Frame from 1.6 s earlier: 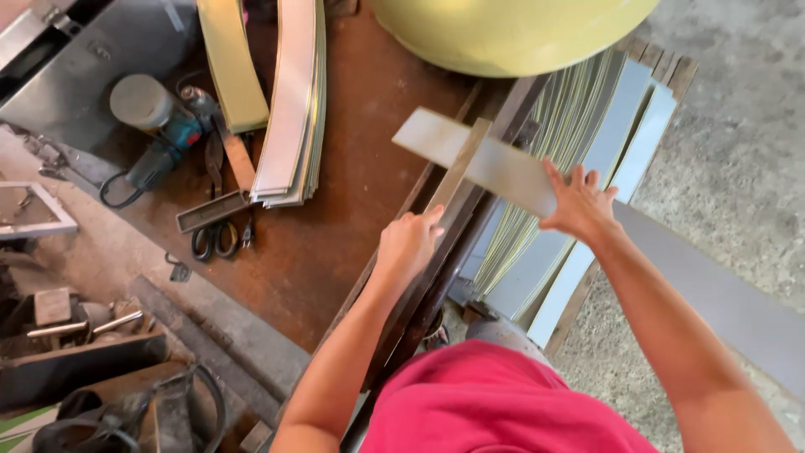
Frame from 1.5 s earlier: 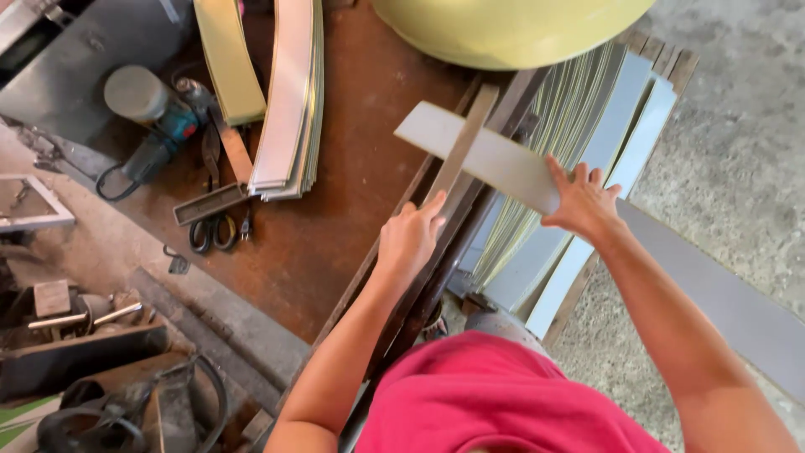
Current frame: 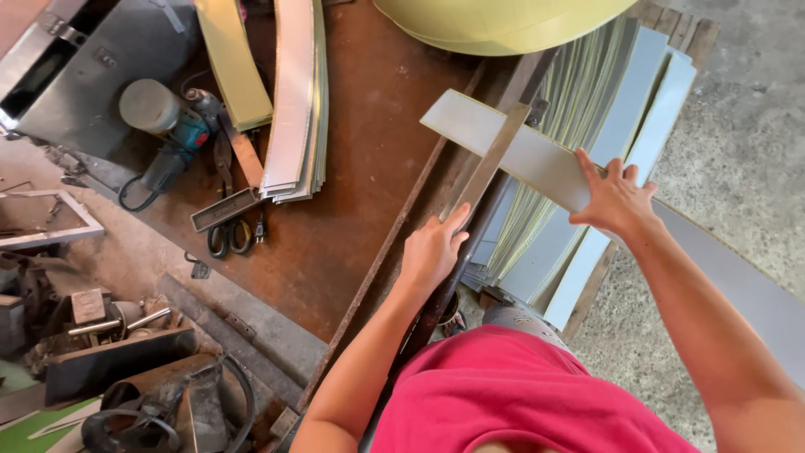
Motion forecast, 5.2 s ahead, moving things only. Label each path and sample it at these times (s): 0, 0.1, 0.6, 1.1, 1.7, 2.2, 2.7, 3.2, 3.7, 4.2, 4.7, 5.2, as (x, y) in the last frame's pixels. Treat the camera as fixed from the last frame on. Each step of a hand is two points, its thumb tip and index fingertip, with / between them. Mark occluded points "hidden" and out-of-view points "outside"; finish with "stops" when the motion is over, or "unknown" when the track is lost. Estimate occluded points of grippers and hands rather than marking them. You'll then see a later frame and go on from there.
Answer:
flat metal bar tool with offset handle: (473, 191) (464, 185) (447, 236) (470, 231) (470, 228) (463, 227) (460, 228) (468, 221) (469, 232) (467, 230) (469, 228) (453, 227)
curved gray sheet-metal strip: (635, 220) (636, 220) (657, 224) (661, 230) (663, 232) (670, 230) (672, 226) (676, 217) (676, 218) (675, 215) (672, 210) (627, 187)
left hand: (462, 235)/(464, 205) (452, 240)/(452, 209) (438, 273)/(442, 250) (454, 276)/(459, 252) (453, 275)/(459, 256) (447, 270)/(456, 253) (445, 270)/(454, 254) (450, 272)/(458, 256) (449, 272)/(460, 256) (448, 267)/(458, 252) (448, 267)/(458, 252) (438, 271)/(447, 253)
right hand: (576, 227)/(580, 153) (582, 229)/(585, 154) (621, 252)/(628, 174) (623, 255)/(635, 177) (628, 258)/(639, 179) (640, 260)/(650, 182) (650, 261)/(654, 181) (657, 255)/(658, 176) (653, 251)/(657, 172) (653, 252)/(656, 173) (642, 250)/(649, 169) (593, 219)/(586, 144)

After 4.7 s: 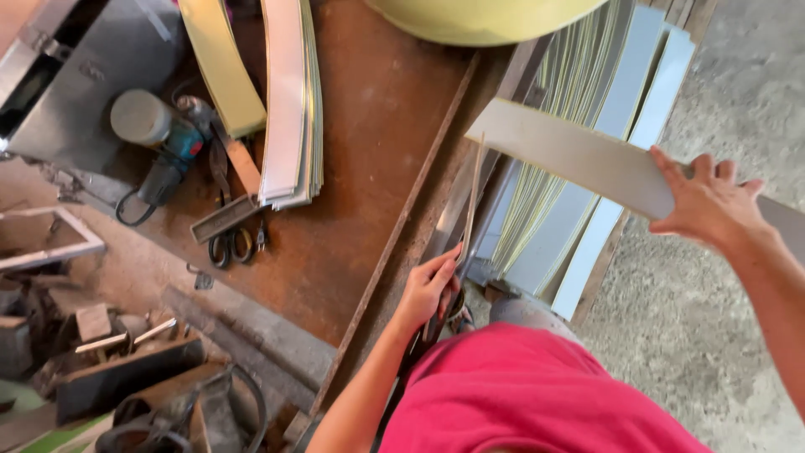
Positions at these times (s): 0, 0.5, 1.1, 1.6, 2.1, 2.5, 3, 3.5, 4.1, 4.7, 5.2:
flat metal bar tool with offset handle: (470, 224) (454, 224) (467, 230) (469, 230) (470, 197) (483, 199) (476, 196) (475, 191) (478, 188) (479, 199) (372, 230)
curved gray sheet-metal strip: (679, 196) (632, 175) (631, 174) (624, 177) (585, 192) (585, 185) (566, 180) (554, 175) (550, 171) (553, 179) (534, 164)
left hand: (450, 265)/(460, 248) (440, 269)/(448, 250) (448, 275)/(459, 257) (448, 276)/(459, 258) (456, 232)/(466, 214) (467, 236)/(477, 221) (463, 230)/(472, 214) (458, 237)/(469, 221) (459, 235)/(470, 221) (461, 229)/(472, 217) (387, 262)/(379, 249)
right hand: (649, 238)/(654, 154) (597, 209)/(588, 132) (590, 209)/(580, 131) (584, 209)/(577, 131) (527, 213)/(521, 137) (529, 207)/(521, 131) (504, 197)/(500, 122) (499, 197)/(500, 127) (499, 198)/(499, 127) (502, 198)/(502, 127) (517, 205)/(550, 127)

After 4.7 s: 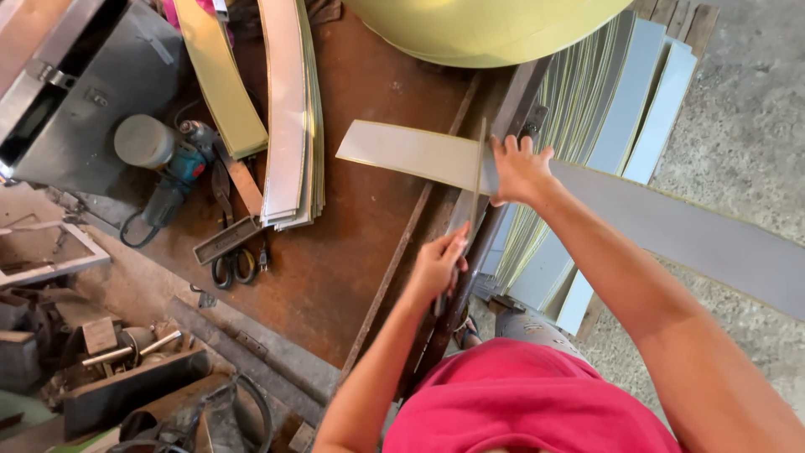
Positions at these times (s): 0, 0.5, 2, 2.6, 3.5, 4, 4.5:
flat metal bar tool with offset handle: (474, 208) (369, 241) (363, 231) stops
curved gray sheet-metal strip: (547, 186) (528, 173) (274, 75) (273, 69) (297, 57) stops
left hand: (457, 239)/(468, 226) (384, 272)/(376, 260) (318, 175)/(280, 163) (313, 176)/(284, 167) (436, 293)/(423, 262) (443, 290)/(432, 261) (444, 288)/(432, 261)
right hand: (497, 207)/(496, 136) (512, 215)/(543, 137) (426, 171)/(431, 155) (430, 166)/(432, 155) (508, 253)/(516, 242) (501, 235)/(521, 225) (516, 215)/(517, 215)

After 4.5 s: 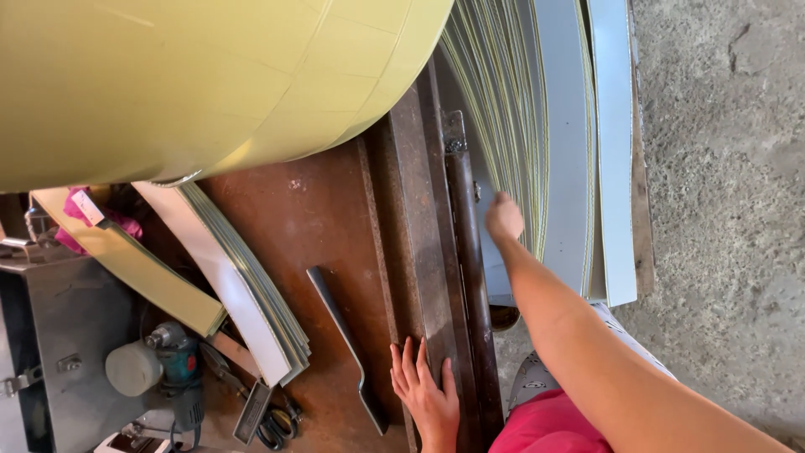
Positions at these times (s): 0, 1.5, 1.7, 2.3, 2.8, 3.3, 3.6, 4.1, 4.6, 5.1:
flat metal bar tool with offset handle: (351, 346) (351, 346) (352, 331) (349, 343) (351, 366) (386, 352) (412, 331) (408, 338) (394, 331) (396, 324)
curved gray sheet-metal strip: (475, 145) (298, 232) (316, 232) (300, 227) (302, 231) (277, 240) (273, 242) (277, 243) (288, 230) (299, 241)
left hand: (446, 361)/(419, 341) (370, 349)/(345, 339) (375, 349)/(356, 339) (378, 356)/(364, 339) (388, 378)/(376, 359) (421, 366)/(400, 343) (444, 355)/(423, 329) (443, 354)/(420, 330) (431, 368)/(412, 336) (433, 355)/(417, 323)
right hand: (495, 199)/(497, 197) (457, 212)/(474, 209) (435, 202)/(436, 176) (512, 194)/(497, 201) (493, 174)/(482, 183) (449, 235)/(451, 227) (440, 240)/(444, 231) (443, 241)/(446, 229) (458, 218)/(456, 185) (459, 265)/(436, 183)

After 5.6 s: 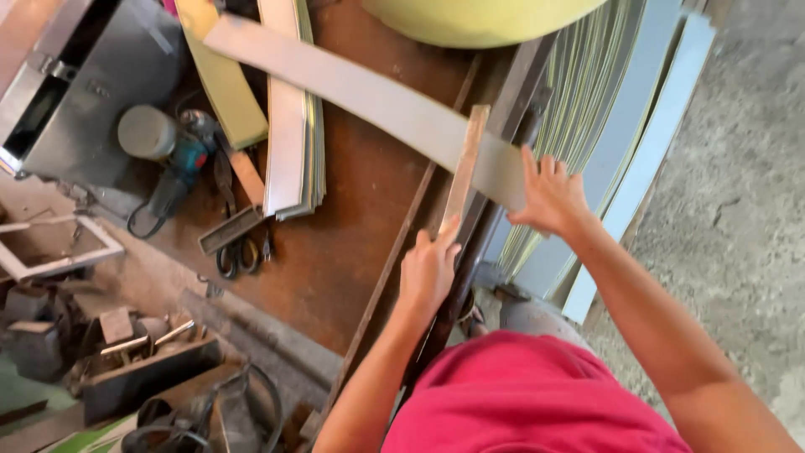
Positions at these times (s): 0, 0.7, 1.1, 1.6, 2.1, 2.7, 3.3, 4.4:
flat metal bar tool with offset handle: (459, 191) (461, 171) (462, 156) (455, 148) (456, 153) (453, 156) (444, 174) (432, 142)
curved gray sheet-metal strip: (390, 107) (400, 93) (394, 80) (389, 62) (391, 68) (394, 73) (407, 88) (416, 92)
left hand: (456, 237)/(460, 207) (457, 214)/(459, 183) (459, 198)/(459, 169) (450, 204)/(454, 178) (450, 205)/(455, 177) (429, 212)/(446, 177) (420, 220)/(436, 190) (399, 173)/(402, 169)
right hand: (510, 214)/(531, 138) (490, 175)/(508, 103) (488, 161)/(509, 93) (495, 156)/(512, 87) (495, 155)/(514, 87) (495, 154)/(509, 89) (516, 166)/(526, 102) (528, 162)/(540, 95)

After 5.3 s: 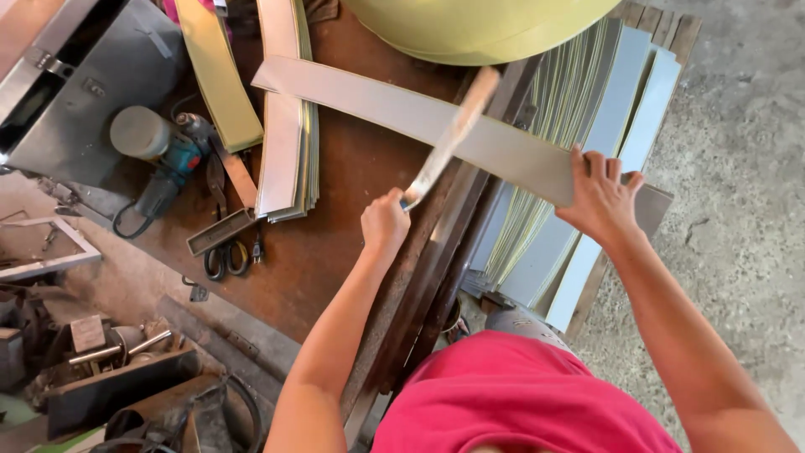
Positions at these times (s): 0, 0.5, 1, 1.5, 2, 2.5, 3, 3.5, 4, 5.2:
flat metal bar tool with offset handle: (434, 167) (435, 161) (432, 170) (431, 196) (445, 202) (447, 184) (422, 177) (433, 207) (444, 186) (448, 200)
curved gray sheet-metal strip: (453, 131) (483, 150) (505, 161) (509, 161) (498, 165) (497, 181) (483, 185) (490, 178) (501, 187) (505, 172)
left hand: (396, 207)/(398, 203) (400, 207)/(402, 203) (396, 200)/(398, 197) (398, 232)/(400, 225) (436, 248)/(441, 220) (441, 241)/(443, 210) (424, 240)/(424, 211) (434, 246)/(435, 218) (442, 240)/(443, 214) (440, 251)/(445, 221)
right hand: (564, 213)/(577, 149) (597, 236)/(621, 172) (633, 264)/(671, 201) (580, 240)/(608, 166) (498, 205)/(517, 143) (488, 214)/(512, 153) (476, 218)/(499, 156) (468, 206)/(489, 143) (486, 213)/(501, 146) (495, 210)/(503, 142)

